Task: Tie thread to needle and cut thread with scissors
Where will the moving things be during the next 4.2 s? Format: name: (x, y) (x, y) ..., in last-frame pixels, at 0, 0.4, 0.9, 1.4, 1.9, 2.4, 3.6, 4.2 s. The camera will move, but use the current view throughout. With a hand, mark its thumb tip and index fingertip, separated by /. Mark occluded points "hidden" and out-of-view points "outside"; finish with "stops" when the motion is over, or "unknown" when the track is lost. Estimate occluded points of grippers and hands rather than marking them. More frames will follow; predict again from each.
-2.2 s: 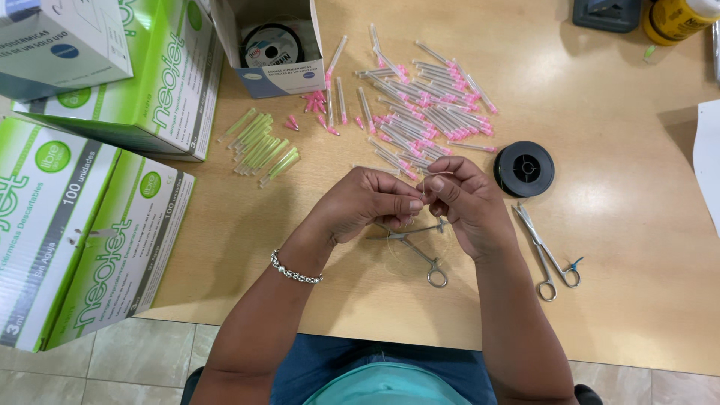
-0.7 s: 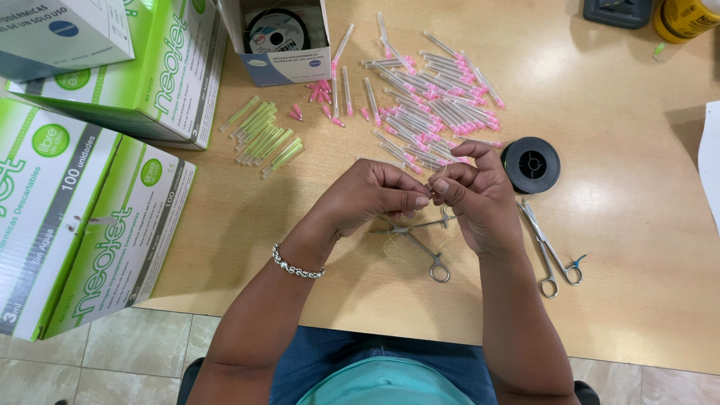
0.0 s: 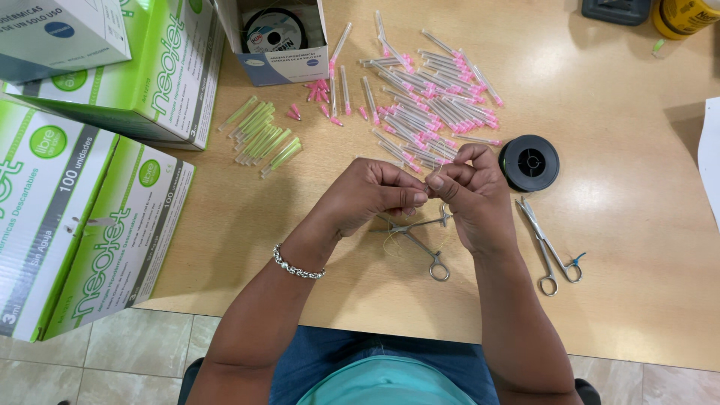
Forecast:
thin metal needle: (421, 204) (415, 212) (412, 214) (411, 212) (409, 212) (407, 211) hidden hidden
right hand: (435, 176)/(459, 160) (439, 173)/(437, 161) (434, 173)/(435, 180) (438, 172)/(436, 180) (437, 174)/(437, 182) (431, 179)/(430, 180) (432, 183)/(432, 183) (437, 177)/(437, 179)

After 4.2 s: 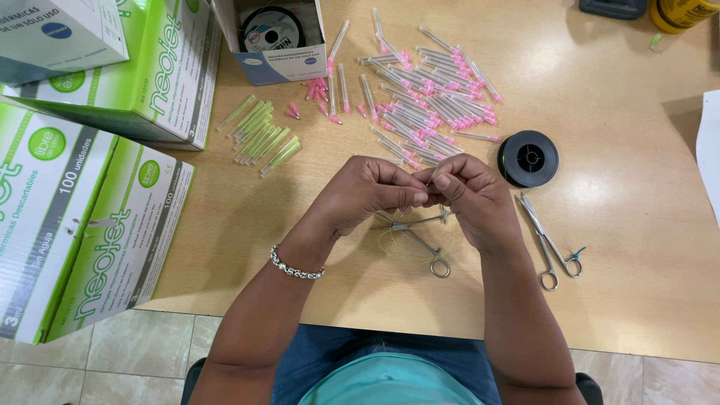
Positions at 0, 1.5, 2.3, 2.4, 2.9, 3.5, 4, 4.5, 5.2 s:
steel forceps: (416, 233) (416, 233) (416, 233) (416, 233) (416, 233) (427, 255) (428, 191) (420, 188) (421, 188)
thin metal needle: hidden hidden hidden hidden (307, 119) (381, 130) (390, 155) (395, 184) (406, 166)
yellow-green thread: (393, 233) (390, 230) (391, 230) (391, 230) (293, 56) (388, 112) (399, 116) (386, 127) (374, 128)
left hand: (424, 201)/(422, 190) (426, 198)/(422, 191) (427, 199)/(423, 191) (426, 198)/(423, 190) (303, 106)/(302, 95) (380, 137)/(378, 129) (393, 151)/(382, 124) (408, 165)/(405, 148) (404, 164)/(402, 152)
right hand: (436, 173)/(436, 176) (435, 167)/(433, 172) (436, 162)/(435, 169) (437, 162)/(434, 167) (487, 191)/(490, 172) (456, 277)/(453, 248) (456, 226)/(409, 224) (473, 231)/(403, 225) (476, 224)/(419, 233)

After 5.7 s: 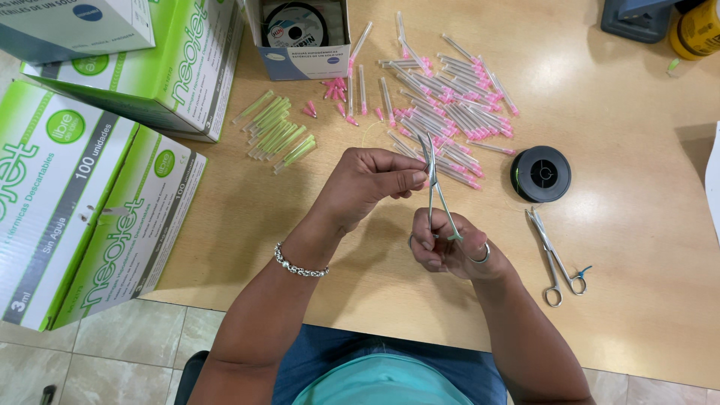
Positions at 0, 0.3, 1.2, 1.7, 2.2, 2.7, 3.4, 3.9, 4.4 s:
thin metal needle: (426, 177) (425, 178) (426, 171) (410, 149) (431, 182) stops
yellow-green thread: (388, 132) (384, 133) (418, 158) (437, 172) (439, 209) (426, 212) stops
left hand: (425, 177)/(425, 165) (424, 180)/(424, 169) (427, 182)/(428, 167) (409, 157)/(413, 151) (428, 183)/(434, 175) stops
right hand: (492, 237)/(427, 247) (486, 245)/(425, 248) (458, 224)/(429, 255) (460, 247)/(405, 249) (487, 232)/(421, 250) (479, 220)/(440, 257) stops

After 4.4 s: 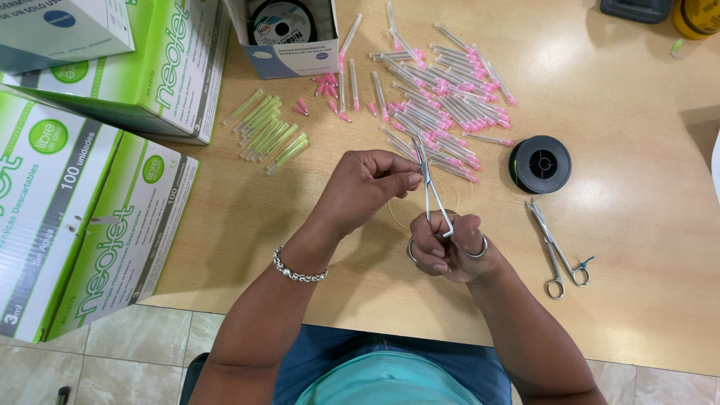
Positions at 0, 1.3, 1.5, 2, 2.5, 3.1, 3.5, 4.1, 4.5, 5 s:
steel forceps: (432, 199) (426, 205) (431, 203) (428, 204) (428, 202) (427, 202) (425, 206) (430, 225) (429, 250) (433, 251)
thin metal needle: (422, 174) (403, 150) (404, 149) (408, 163) (406, 162) (406, 163) (405, 164) (399, 151) (398, 143) (418, 168)
yellow-green thread: (422, 206) (412, 198) (411, 198) (414, 199) (417, 197) (416, 196) (415, 197) (413, 187) (416, 195) (420, 200)
left hand: (420, 178)/(423, 169) (402, 158)/(402, 143) (402, 159)/(402, 143) (406, 171)/(408, 154) (403, 170)/(405, 153) (402, 171)/(403, 156) (404, 173)/(405, 157) (393, 160)/(397, 141) (393, 154)/(395, 138) (413, 179)/(413, 162)
right hand: (480, 212)/(437, 252) (404, 249)/(429, 242) (409, 250)/(434, 241) (409, 252)/(434, 244) (409, 244)/(430, 242) (407, 243)/(431, 240) (404, 248)/(427, 242) (412, 280)/(428, 228) (448, 299)/(449, 233) (434, 166)/(434, 155)

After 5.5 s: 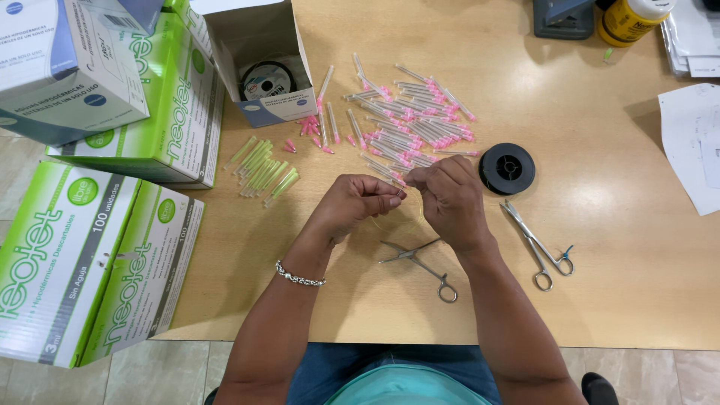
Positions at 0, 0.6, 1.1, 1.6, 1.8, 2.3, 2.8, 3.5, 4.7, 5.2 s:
yellow-green thread: (396, 214) (396, 199) (403, 222) (400, 195) (405, 198) (416, 210) (415, 197) (404, 198) (398, 181) (409, 207)
left hand: (404, 203)/(401, 192) (386, 182)/(392, 167) (404, 206)/(412, 186) (397, 196)/(402, 172) (400, 207)/(410, 183) (407, 225)/(421, 205) (407, 214)/(417, 192) (403, 209)/(413, 189) (399, 197)/(406, 178) (401, 215)/(404, 183)
right hand: (412, 173)/(409, 180) (396, 192)/(398, 191) (416, 177)/(411, 179) (412, 185)/(405, 187) (418, 177)/(414, 178) (423, 177)/(417, 177) (423, 178)/(413, 181) (420, 177)/(414, 180) (422, 180)/(419, 155) (410, 211)/(403, 180)

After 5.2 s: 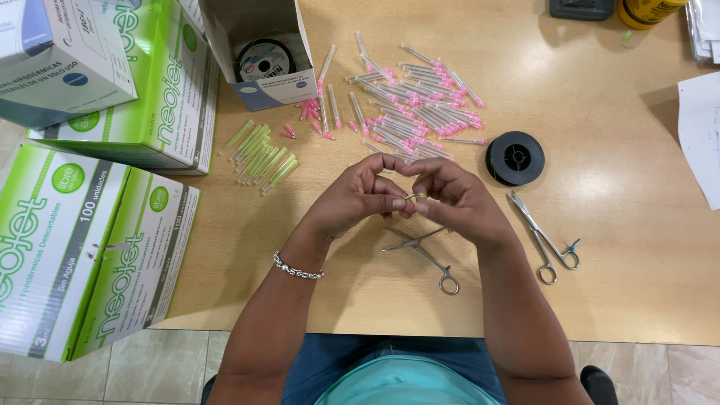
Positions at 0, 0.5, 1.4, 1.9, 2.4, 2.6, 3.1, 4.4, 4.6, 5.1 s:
yellow-green thread: (414, 197) (406, 180) (399, 178) (393, 180) (393, 186) (393, 186) (386, 193) (415, 171) stops
clear needle cap: (372, 168) (372, 168) (372, 168) (372, 168) (372, 168) (372, 168) (372, 168) (399, 168) stops
left hand: (405, 205)/(409, 171) (411, 196)/(410, 176) (399, 184)/(398, 183) (394, 189)/(395, 185) (389, 191)/(393, 185) (390, 192)/(393, 186) (384, 200)/(381, 197) (393, 171)/(395, 168) (394, 172)/(396, 168) (402, 172)/(407, 169)
right hand: (415, 202)/(408, 169) (419, 174)/(423, 170) (388, 203)/(403, 159) (396, 190)/(388, 181) (397, 185)/(393, 183) (398, 182)/(394, 184) (393, 192)/(388, 191) (423, 168)/(423, 169) stops

